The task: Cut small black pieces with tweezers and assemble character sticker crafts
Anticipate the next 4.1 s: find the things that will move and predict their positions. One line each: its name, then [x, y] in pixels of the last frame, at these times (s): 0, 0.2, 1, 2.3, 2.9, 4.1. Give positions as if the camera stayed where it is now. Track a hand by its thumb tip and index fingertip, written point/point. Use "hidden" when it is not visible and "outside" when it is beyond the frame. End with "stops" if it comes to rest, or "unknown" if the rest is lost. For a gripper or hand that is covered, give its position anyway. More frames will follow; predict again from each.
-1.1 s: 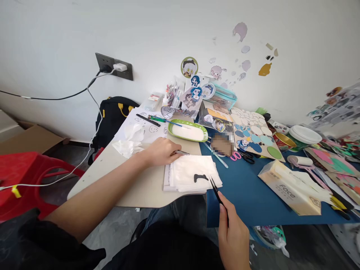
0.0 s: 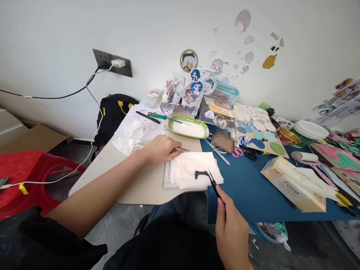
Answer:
black tweezers: [215, 188] [209, 186] [214, 189] [202, 185] [201, 184] [212, 192]
left hand: [180, 151]/[174, 155] [180, 151]/[174, 155] [180, 151]/[174, 155] [180, 151]/[175, 154] [181, 150]/[175, 153] [183, 148]/[179, 145]
right hand: [225, 208]/[208, 196] [213, 204]/[201, 196] [217, 207]/[207, 189] [208, 206]/[203, 188] [206, 203]/[203, 187] [217, 211]/[214, 194]

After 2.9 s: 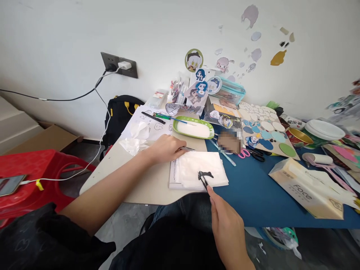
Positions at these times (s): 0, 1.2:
black tweezers: [205, 184] [217, 193]
left hand: [185, 150]/[179, 152] [188, 148]/[183, 144]
right hand: [211, 204]/[208, 187] [223, 212]/[219, 195]

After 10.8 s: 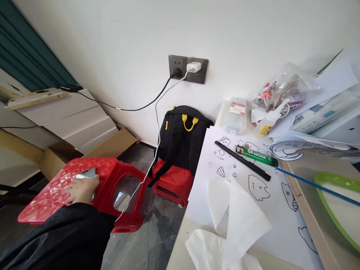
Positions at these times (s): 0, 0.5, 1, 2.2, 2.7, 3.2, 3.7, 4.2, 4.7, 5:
smartphone on charging cable: [86, 176] [83, 180] [70, 239] stops
left hand: [105, 169]/[94, 180] [103, 172]/[89, 171] unknown

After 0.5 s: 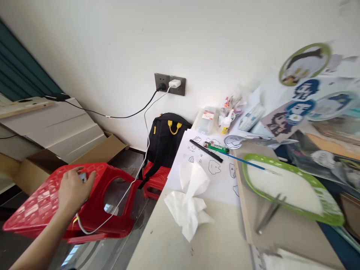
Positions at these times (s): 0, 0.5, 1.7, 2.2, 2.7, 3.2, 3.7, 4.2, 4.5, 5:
smartphone on charging cable: [81, 178] [78, 206] stops

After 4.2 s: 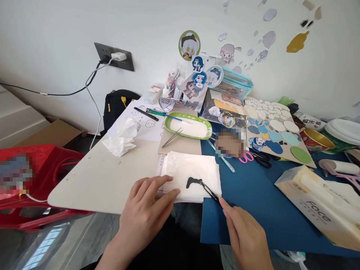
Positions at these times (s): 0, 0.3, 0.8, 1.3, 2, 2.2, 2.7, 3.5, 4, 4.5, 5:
black tweezers: [213, 195] [214, 197] [209, 197] [204, 199] [205, 199] [203, 199] [206, 196] [236, 174] [250, 181] [231, 187] [191, 180]
small black cutout piece: [194, 181] [194, 181] [194, 181] [194, 181] [194, 181] [194, 181] [194, 181] [215, 167] [225, 174] [206, 181] [170, 176]
left hand: [169, 196]/[179, 192] [170, 196]/[180, 192] [170, 196]/[182, 191] [170, 198]/[183, 191] [170, 197]/[183, 191] [170, 198]/[183, 191] [170, 198]/[183, 191] [168, 198]/[181, 193] [169, 198]/[179, 193] [153, 189]/[150, 178] [149, 189]/[154, 183]
right hand: [228, 217]/[220, 199] [227, 221]/[221, 201] [221, 218]/[216, 200] [216, 212]/[210, 199] [218, 213]/[212, 199] [217, 213]/[211, 200] [219, 210]/[212, 196] [247, 183]/[243, 186] [260, 191]/[257, 193] [241, 197]/[236, 195] [200, 187]/[198, 190]

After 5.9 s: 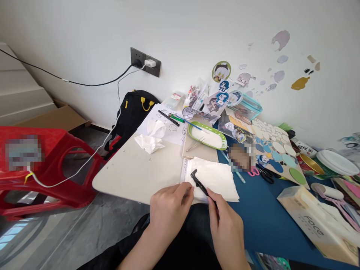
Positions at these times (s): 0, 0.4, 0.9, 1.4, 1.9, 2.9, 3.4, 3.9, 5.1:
black tweezers: [203, 189] [204, 190] [205, 188] [213, 188] [206, 186] [207, 184] [209, 186] [211, 190] [212, 201]
right hand: [211, 201]/[206, 191] [214, 203]/[209, 193] [213, 201]/[208, 191] [220, 200]/[214, 190] [215, 196]/[210, 189] [216, 194]/[211, 188] [218, 197]/[212, 190] [220, 203]/[213, 194] [222, 218]/[215, 205]

